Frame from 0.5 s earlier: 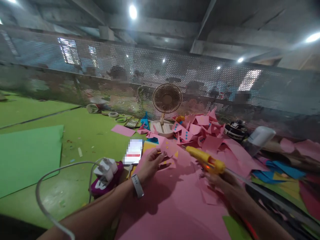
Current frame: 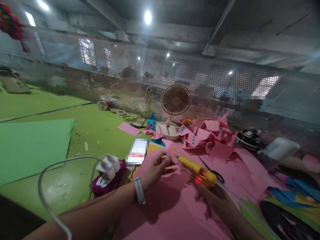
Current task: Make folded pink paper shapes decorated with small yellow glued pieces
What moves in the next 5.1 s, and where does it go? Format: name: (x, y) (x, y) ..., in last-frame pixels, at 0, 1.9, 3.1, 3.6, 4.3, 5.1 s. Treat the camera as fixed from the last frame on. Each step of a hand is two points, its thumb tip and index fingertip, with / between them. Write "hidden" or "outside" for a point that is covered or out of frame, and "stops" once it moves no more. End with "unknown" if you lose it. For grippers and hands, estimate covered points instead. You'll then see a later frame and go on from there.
yellow hot glue gun: (198, 172) hidden (197, 175) (198, 176) (256, 200) (190, 184)
folded pink paper shape with yellow decorations: (173, 152) (175, 153) (175, 153) (175, 153) (179, 157) (174, 153)

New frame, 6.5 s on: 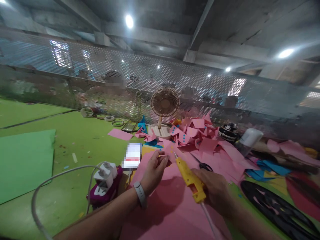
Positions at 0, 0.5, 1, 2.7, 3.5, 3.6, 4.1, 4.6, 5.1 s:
yellow hot glue gun: (190, 179) (257, 197) (270, 209) (267, 206) stops
folded pink paper shape with yellow decorations: (170, 151) (172, 150) (168, 147) (160, 141) (166, 149) stops
left hand: (170, 157)/(168, 156) (168, 152)/(166, 152) (163, 149)/(162, 149) (156, 145)/(155, 145) (164, 152)/(161, 153) (164, 153)/(162, 155) (166, 156)/(161, 158) (169, 157)/(163, 160) (169, 157)/(164, 157)
right hand: (196, 183)/(191, 173) (267, 208)/(259, 195) (276, 212)/(272, 203) unknown

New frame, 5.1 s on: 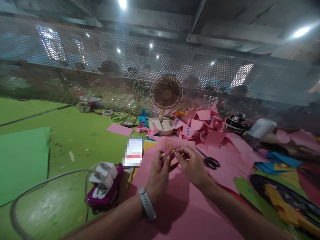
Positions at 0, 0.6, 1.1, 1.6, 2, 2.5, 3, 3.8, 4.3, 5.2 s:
left hand: (173, 155)/(167, 155) (174, 155)/(166, 159) (174, 156)/(164, 162) (176, 156)/(169, 157) (178, 157)/(168, 160) (175, 153)/(170, 158) (164, 146)/(167, 147) (177, 155)/(175, 157) (173, 152)/(171, 152) (173, 152)/(171, 151)
right hand: (176, 152)/(175, 155) (176, 154)/(174, 157) (176, 155)/(176, 158) (186, 148)/(186, 146) (183, 150)/(184, 156) (182, 151)/(183, 157) (186, 148)/(184, 150) (214, 160)/(217, 171) (234, 194)/(229, 194) (317, 234)/(292, 206)

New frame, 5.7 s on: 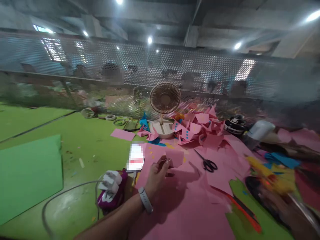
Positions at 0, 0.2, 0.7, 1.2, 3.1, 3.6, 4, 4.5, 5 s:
yellow hot glue gun: (271, 177) (214, 165) (192, 171) stops
right hand: (258, 186)/(243, 188) (212, 176)/(206, 171) (188, 177)/(190, 177) (187, 178)/(188, 173) (190, 176)/(192, 176) (188, 178)/(194, 181) stops

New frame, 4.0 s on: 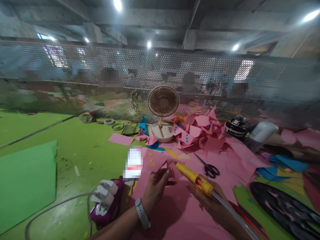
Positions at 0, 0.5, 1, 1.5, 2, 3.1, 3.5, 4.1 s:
yellow hot glue gun: (195, 179) (195, 180) (194, 181) (196, 186) (258, 200) (286, 224) stops
folded pink paper shape with yellow decorations: (159, 163) (159, 162) (159, 163) (159, 164) (164, 162) (151, 151) (152, 153) (161, 160)
left hand: (172, 171)/(173, 171) (173, 171)/(173, 171) (172, 171)/(174, 170) (172, 171)/(174, 173) (168, 166)/(163, 155) (158, 157)/(154, 148) (159, 158)/(155, 150) (167, 165)/(162, 156)
right hand: (189, 187)/(194, 188) (188, 187)/(196, 190) (188, 188)/(195, 191) (190, 185)/(196, 189) (258, 205)/(259, 194) (166, 161)/(166, 158) (170, 165)/(172, 164) (175, 172)/(177, 171)

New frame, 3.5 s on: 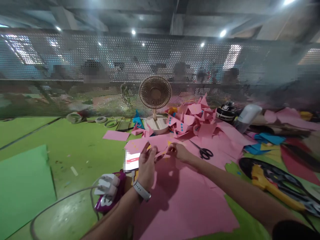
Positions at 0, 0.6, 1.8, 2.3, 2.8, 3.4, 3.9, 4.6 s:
folded pink paper shape with yellow decorations: (149, 145) (158, 150) hidden (159, 154) stops
left hand: (156, 148)/(151, 142) (165, 153)/(159, 146) unknown
right hand: (167, 154)/(169, 153) (173, 159)/(174, 158) (173, 159)/(173, 160) (176, 158)/(176, 160) stops

